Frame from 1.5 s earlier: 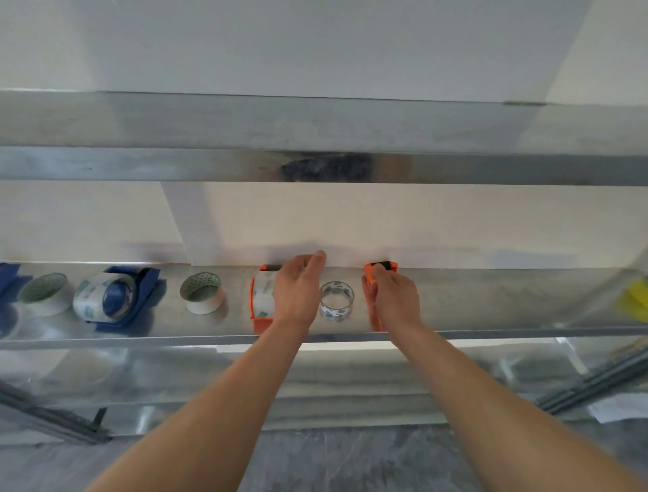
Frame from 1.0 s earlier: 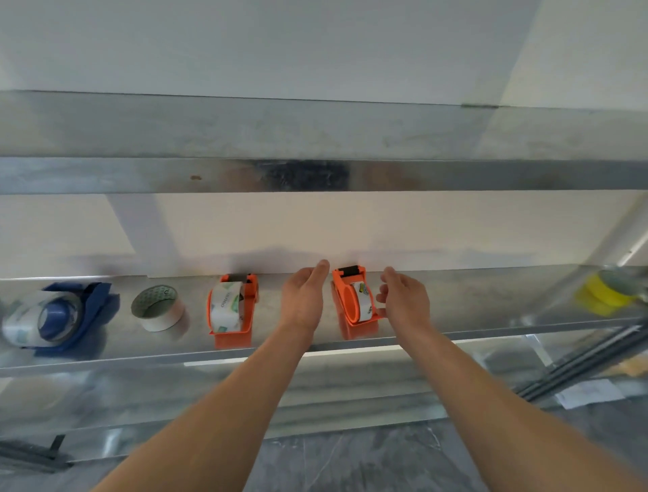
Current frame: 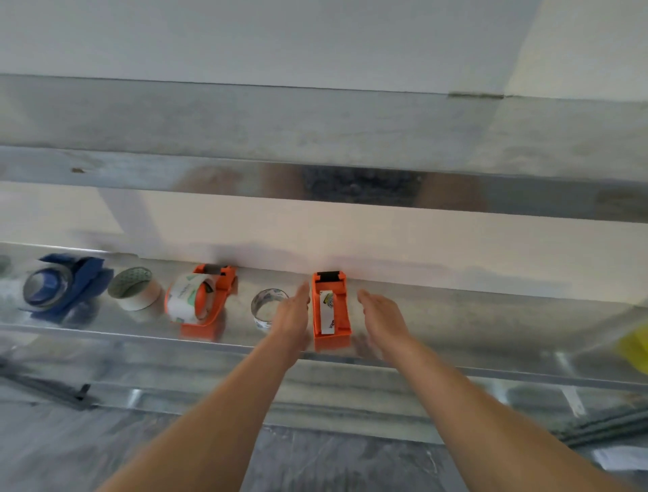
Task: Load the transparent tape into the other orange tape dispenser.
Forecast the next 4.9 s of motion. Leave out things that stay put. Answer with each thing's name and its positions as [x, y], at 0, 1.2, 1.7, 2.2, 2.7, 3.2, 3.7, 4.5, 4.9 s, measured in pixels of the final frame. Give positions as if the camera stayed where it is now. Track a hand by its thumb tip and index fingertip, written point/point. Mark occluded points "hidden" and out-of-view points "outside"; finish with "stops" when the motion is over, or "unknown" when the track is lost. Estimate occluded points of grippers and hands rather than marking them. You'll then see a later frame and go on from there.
orange tape dispenser: [330, 307] [359, 310] [365, 313] [369, 323] [368, 323] [356, 315] [350, 310] stops
thin transparent tape roll: [327, 311] [358, 316] [368, 300] [369, 298] [366, 300] [380, 278] [424, 288] [410, 308] [423, 315]
left hand: [307, 283]/[319, 303] [354, 321]/[365, 317] [360, 308]/[362, 298] [355, 349]/[356, 340] [345, 281]/[354, 292] [351, 284]/[352, 300] [342, 282]/[346, 295] [337, 300]/[339, 310] [337, 317]/[342, 306]
right hand: [363, 289]/[353, 310] [363, 305]/[359, 319] [365, 283]/[362, 293] [366, 272]/[367, 285] [364, 274]/[363, 286] [378, 278]/[385, 300] [422, 295]/[422, 311] [404, 309]/[404, 300] [365, 310]/[362, 298]

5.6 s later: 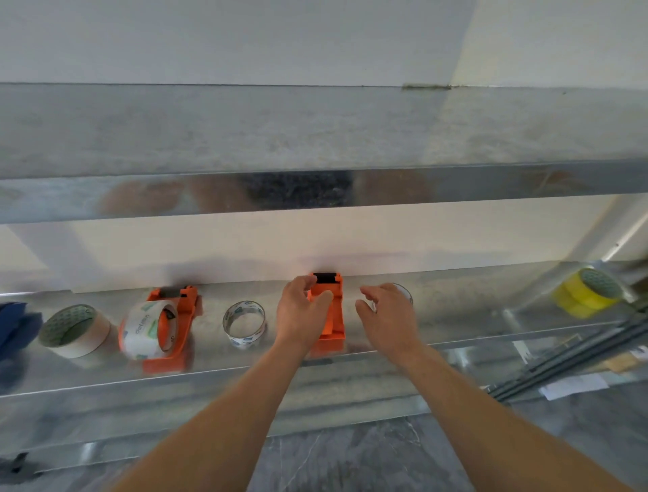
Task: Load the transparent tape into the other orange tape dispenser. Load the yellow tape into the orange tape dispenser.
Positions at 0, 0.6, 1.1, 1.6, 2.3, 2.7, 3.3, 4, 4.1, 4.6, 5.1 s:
yellow tape roll: [591, 289] [591, 289] [591, 289] [591, 289] [591, 289] [584, 288] [578, 286] [575, 272] [578, 270] [575, 273] [569, 277]
left hand: [324, 291]/[313, 276] [418, 286]/[400, 277] [558, 297]/[534, 290] [595, 281]/[575, 279] [582, 265]/[562, 264] [571, 256]/[551, 257] [577, 254]/[555, 256] [597, 264]/[575, 261] [603, 268]/[579, 260] [591, 264]/[602, 259] [588, 272]/[596, 268]
right hand: [360, 302]/[361, 289] [433, 296]/[437, 288] [575, 310]/[567, 296] [620, 302]/[617, 291] [617, 304]/[614, 287] [605, 295]/[588, 279] [600, 296]/[582, 293] [599, 256]/[591, 267] [600, 255]/[597, 264] [596, 263]/[602, 272] [591, 261]/[579, 268]

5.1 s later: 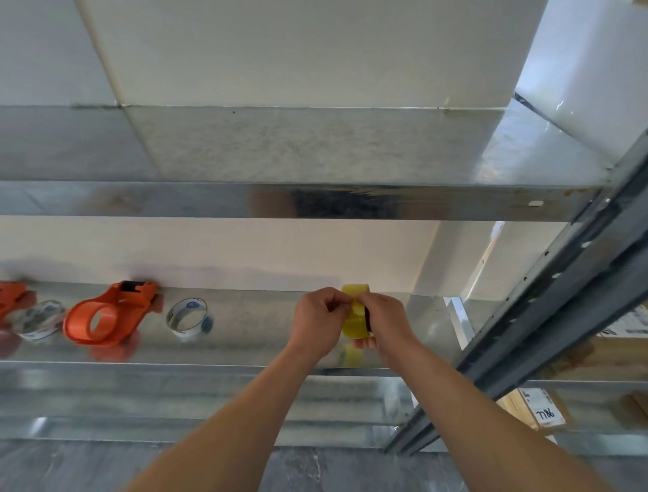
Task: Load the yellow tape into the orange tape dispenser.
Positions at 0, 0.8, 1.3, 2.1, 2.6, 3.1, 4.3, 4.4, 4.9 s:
yellow tape roll: [355, 310] [285, 306] [164, 339] [105, 311] [114, 300] [97, 316] [81, 299] [82, 298] [76, 299]
left hand: [343, 306]/[352, 302] [252, 319]/[256, 314] [105, 361]/[110, 356] [34, 328]/[36, 323] [58, 310]/[63, 305] [69, 324]/[80, 314] [83, 295]/[78, 302] [82, 294]/[79, 300] [76, 284]/[77, 299]
right hand: [353, 294]/[346, 301] [292, 294]/[282, 304] [176, 325]/[166, 340] [113, 293]/[106, 310] [124, 284]/[113, 295] [107, 301]/[100, 313] [95, 293]/[75, 301] stops

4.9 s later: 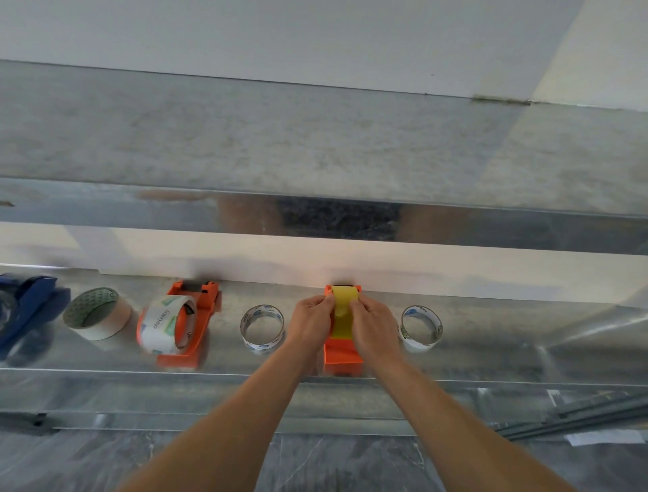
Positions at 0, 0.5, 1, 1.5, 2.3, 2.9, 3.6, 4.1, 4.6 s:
orange tape dispenser: [343, 327] [344, 326] [344, 325] [352, 319] [357, 302] [351, 314] [334, 335] [330, 342] [332, 344]
yellow tape roll: [343, 311] [344, 332] [337, 330] [334, 327] [333, 316] [328, 329] [333, 307] [330, 312] [330, 314]
left hand: [336, 294]/[344, 311] [341, 329]/[346, 332] [334, 329]/[342, 320] [321, 317]/[331, 321] [313, 313]/[333, 311] [336, 314]/[344, 313] [323, 312]/[322, 312] [326, 311]/[326, 315] [324, 314]/[327, 317]
right hand: [359, 301]/[349, 316] [366, 313]/[352, 334] [363, 324]/[350, 331] [365, 320]/[352, 321] [368, 322]/[357, 311] [365, 356]/[357, 344] [337, 358]/[338, 331] [332, 364]/[333, 337] [333, 367]/[335, 345]

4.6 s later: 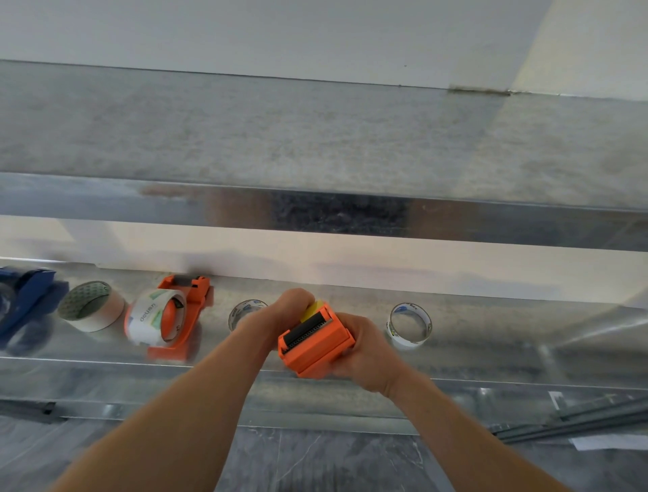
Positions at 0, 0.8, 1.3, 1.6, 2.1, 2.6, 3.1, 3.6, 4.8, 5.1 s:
orange tape dispenser: [316, 340] [314, 339] [316, 340] [315, 341] [315, 343] [321, 344] [321, 358] [322, 356] [316, 345] [332, 339]
yellow tape roll: [312, 309] [310, 307] [312, 307] [310, 309] [311, 308] [318, 316] [317, 326] [318, 325] [311, 317] hidden
left hand: [308, 310]/[308, 312] [305, 311]/[306, 311] [314, 303]/[317, 312] [313, 304]/[317, 315] [312, 305]/[316, 314] [316, 296]/[327, 304] [311, 301]/[329, 307] [315, 299]/[335, 309] [305, 310]/[309, 309] [304, 296]/[313, 294]
right hand: [311, 362]/[316, 341] [309, 360]/[314, 338] [314, 363]/[317, 342] [315, 366]/[316, 344] [314, 365]/[319, 346] [314, 365]/[319, 353] [318, 359]/[323, 358] [319, 361]/[325, 358] [329, 369]/[332, 362] [353, 372]/[349, 358]

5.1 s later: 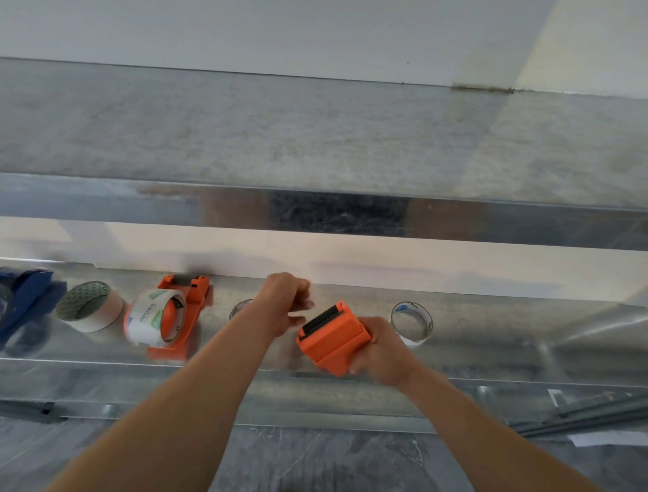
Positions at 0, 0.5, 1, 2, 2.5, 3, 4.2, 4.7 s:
left hand: [305, 295]/[314, 293] [292, 284]/[302, 284] [289, 277]/[299, 279] [279, 257]/[290, 262] [284, 245]/[294, 255] [270, 253]/[281, 257] [270, 248]/[281, 254] [274, 239]/[286, 248]
right hand: [355, 371]/[351, 357] [353, 376]/[350, 360] [349, 374]/[349, 363] [326, 352]/[328, 337] [326, 355]/[324, 342] [328, 356]/[324, 342] [327, 355]/[327, 345] [340, 373]/[341, 336]

